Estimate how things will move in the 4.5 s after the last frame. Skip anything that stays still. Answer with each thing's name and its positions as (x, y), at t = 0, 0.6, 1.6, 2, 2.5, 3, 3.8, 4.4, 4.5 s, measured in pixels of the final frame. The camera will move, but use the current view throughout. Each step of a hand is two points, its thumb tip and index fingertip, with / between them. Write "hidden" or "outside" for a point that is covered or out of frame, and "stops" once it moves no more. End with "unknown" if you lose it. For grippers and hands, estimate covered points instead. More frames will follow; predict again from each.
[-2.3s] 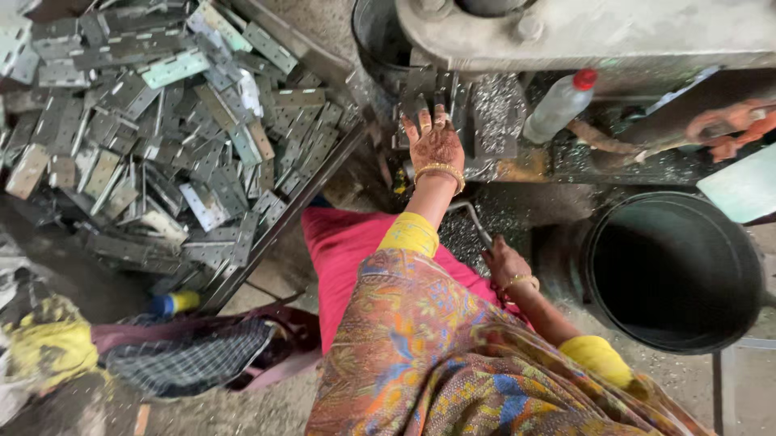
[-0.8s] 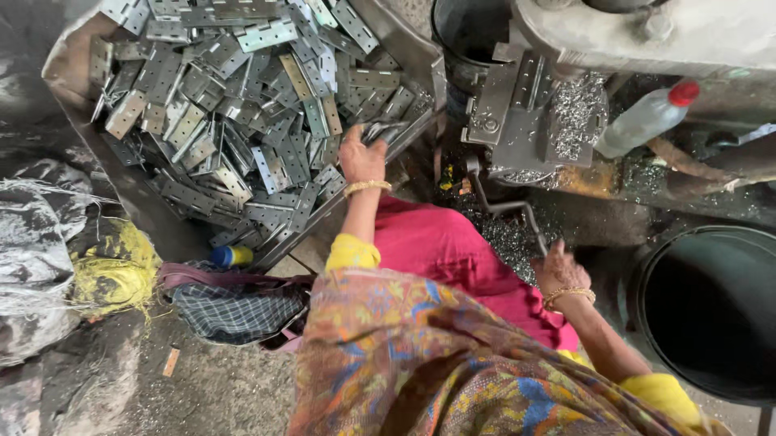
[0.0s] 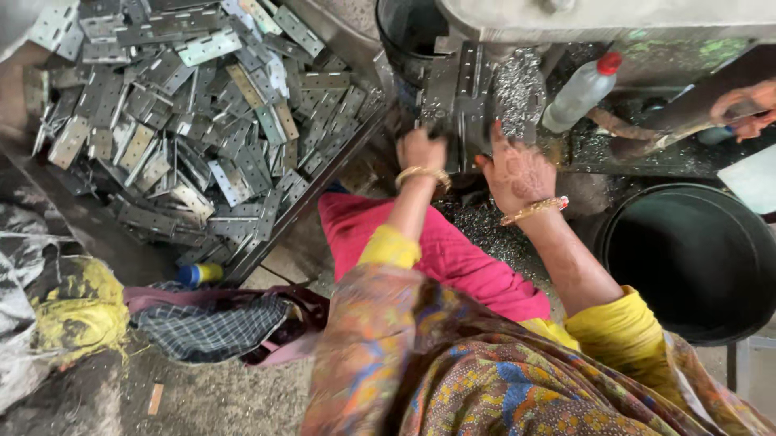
steel hinge: (430, 121) (459, 88) (461, 84) (456, 81) (466, 70) (464, 90) (467, 105) (466, 83) (463, 81)
left hand: (443, 135)/(432, 123) (460, 126)/(454, 115) (461, 121)/(461, 110) (471, 121)/(455, 102) (479, 114)/(476, 110) (463, 126)/(458, 117) (460, 132)/(459, 119) (462, 119)/(459, 108) (463, 112)/(461, 97)
right hand: (482, 160)/(498, 130) (494, 236)/(509, 226) (499, 242)/(508, 236) (497, 234)/(513, 217) (496, 216)/(515, 195) (493, 231)/(508, 216) (494, 234)/(509, 223) (497, 236)/(512, 233) (493, 237)/(507, 231)

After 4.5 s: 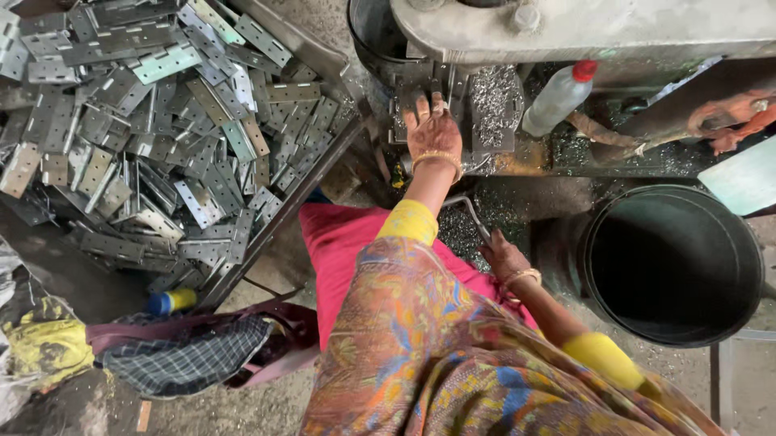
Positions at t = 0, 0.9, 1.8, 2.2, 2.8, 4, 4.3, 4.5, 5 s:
bent metal lever handle: (474, 216) (477, 210) (481, 192) (484, 206) (482, 193) (472, 206) (475, 207) (480, 213) (476, 214)
steel hinge: (444, 88) (452, 69) (452, 69) (452, 69) (452, 69) hidden hidden hidden hidden
steel hinge: hidden hidden (302, 129) (297, 133) (421, 116) (436, 106) (440, 101) stops
left hand: (445, 120)/(443, 104) (300, 157)/(285, 146) (308, 149)/(309, 130) (300, 151)/(300, 142) (435, 151)/(437, 134) (438, 140)/(434, 123) (439, 140)/(435, 126) (441, 134)/(437, 121) (440, 132)/(439, 116)
right hand: (481, 242)/(495, 236) (482, 239)/(496, 226) (482, 222)/(502, 204) (486, 233)/(502, 221) (490, 225)/(503, 206) (479, 230)/(494, 225) (478, 236)/(490, 232) stops

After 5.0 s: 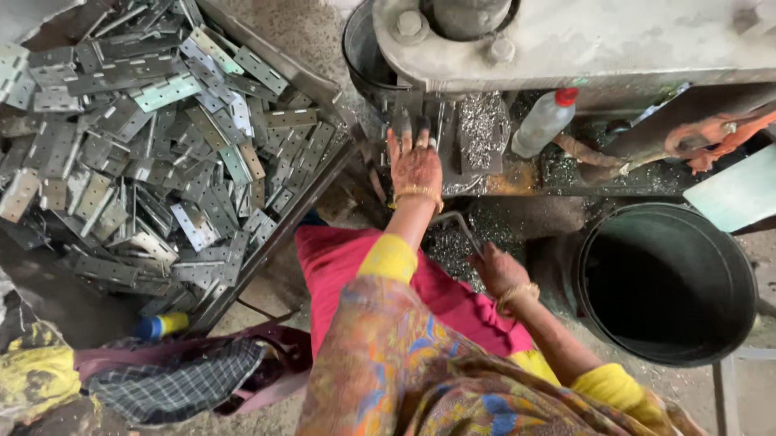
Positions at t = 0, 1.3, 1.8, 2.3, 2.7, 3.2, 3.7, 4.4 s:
bent metal lever handle: (467, 231) (467, 217) (468, 212) (462, 228) (456, 232) (457, 228) (475, 232) (467, 202)
steel hinge: (433, 121) (439, 104) (436, 125) (430, 119) (420, 116) (417, 107) (438, 101) (438, 101)
steel hinge: (316, 143) (316, 143) (316, 143) (316, 143) (316, 143) (316, 141) (315, 139) (359, 187)
left hand: (428, 153)/(427, 138) (454, 145)/(457, 130) (436, 160)/(433, 156) (427, 152)/(426, 142) (424, 149)/(421, 138) (423, 131)/(418, 110) (313, 151)/(305, 136) (364, 179)/(357, 167)
right hand: (471, 254)/(484, 252) (469, 243)/(486, 227) (470, 237)/(491, 235) (467, 248)/(482, 252) (463, 254)/(478, 261) (461, 253)/(474, 255) (479, 256)/(494, 258) (437, 234)/(454, 197)

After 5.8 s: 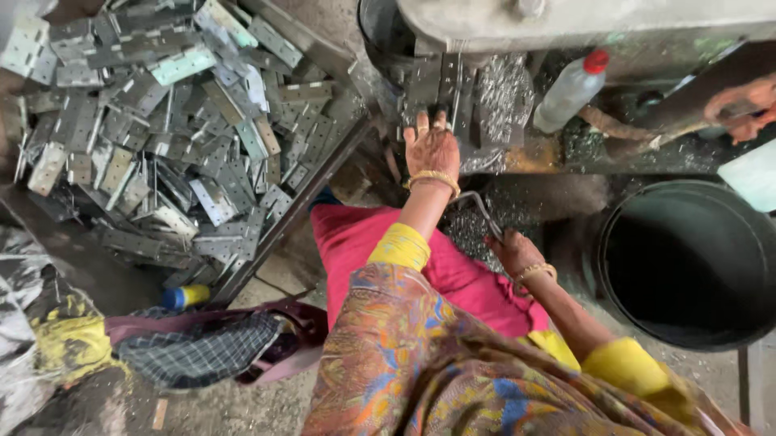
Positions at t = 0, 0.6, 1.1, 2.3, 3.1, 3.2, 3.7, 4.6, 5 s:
steel hinge: (450, 103) (446, 87) (451, 82) (451, 104) (446, 87) (451, 88) (455, 83) (463, 63) (463, 63)
brownish steel hinge: (307, 91) (307, 91) (307, 91) (307, 91) (307, 91) (307, 91) (307, 91) (298, 67) (360, 121)
left hand: (447, 134)/(445, 121) (448, 117)/(446, 106) (445, 112)/(445, 90) (449, 132)/(443, 119) (445, 126)/(443, 110) (445, 131)/(446, 107) (453, 124)/(452, 108) (323, 98)/(319, 97) (372, 146)/(365, 136)
right hand: (487, 241)/(504, 246) (483, 237)/(500, 243) (482, 238)/(501, 247) (486, 240)/(497, 241) (484, 244)/(497, 246) (482, 242)/(498, 246) (489, 240)/(504, 243) (489, 218)/(498, 214) (438, 190)/(452, 154)

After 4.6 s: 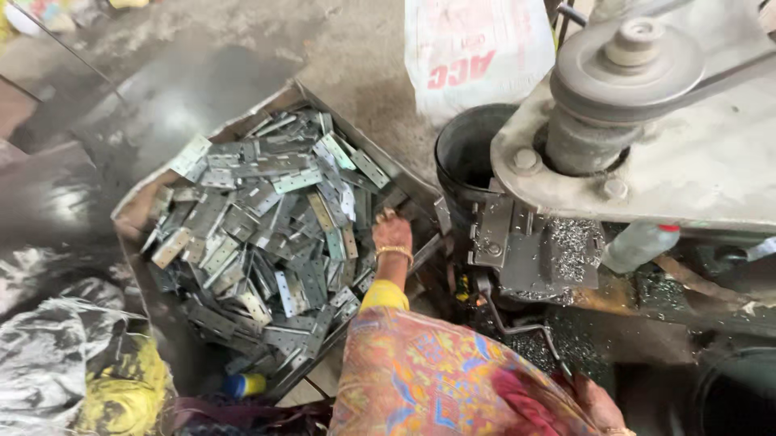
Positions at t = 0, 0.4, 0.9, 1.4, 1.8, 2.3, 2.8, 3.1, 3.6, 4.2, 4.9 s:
bent metal lever handle: (550, 345) (548, 346) (546, 348) (543, 350) (539, 349) (539, 359) (544, 354) (537, 360) (539, 355) (548, 349) (541, 355)
brownish steel hinge: (390, 206) (445, 263) (495, 279) (519, 257) (520, 253) (518, 252) (527, 242) (519, 240) (518, 232) (530, 237) (520, 253)
left hand: (399, 224)/(396, 223) (441, 277)/(435, 267) (499, 284)/(490, 261) (511, 284)/(506, 273) (512, 282)/(507, 269) (509, 281)/(505, 267) (513, 266)/(511, 248) (511, 269)/(511, 250) (515, 256)/(514, 240) (538, 270)/(529, 256) (512, 279)/(510, 265)
right hand: (550, 366)/(560, 364) (503, 334)/(520, 301) (554, 320)/(562, 288) (545, 382)/(560, 373) (546, 385)/(563, 387) (543, 392)/(558, 389) (542, 385)/(559, 390) (543, 393)/(559, 401) (542, 391)/(560, 393) (552, 374)/(566, 355) (546, 378)/(562, 386)

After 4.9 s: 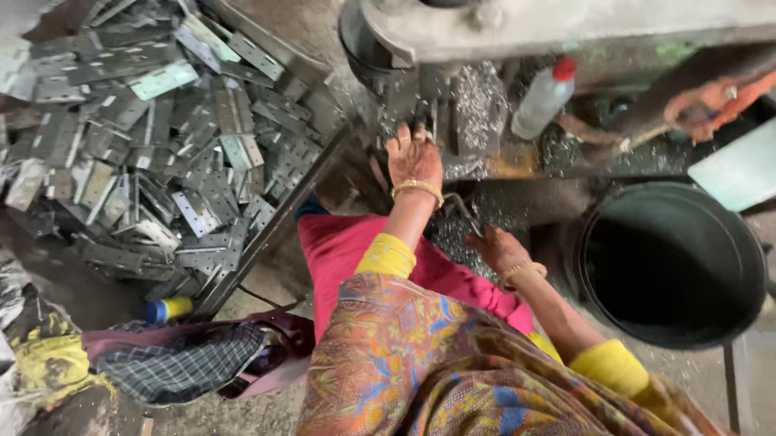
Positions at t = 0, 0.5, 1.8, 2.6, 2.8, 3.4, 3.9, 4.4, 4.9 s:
brownish steel hinge: (430, 111) (431, 96) (433, 85) (433, 85) (433, 85) hidden hidden hidden hidden
steel hinge: hidden hidden (277, 153) (439, 129) (431, 128) (430, 99) (433, 96) (432, 88) (441, 134)
left hand: (428, 143)/(427, 130) (427, 136)/(424, 125) (286, 165)/(282, 155) (449, 165)/(451, 140) (442, 157)/(431, 141) (431, 132)/(427, 118) (430, 127)/(429, 113) (431, 117)/(429, 97) (436, 176)/(431, 151)

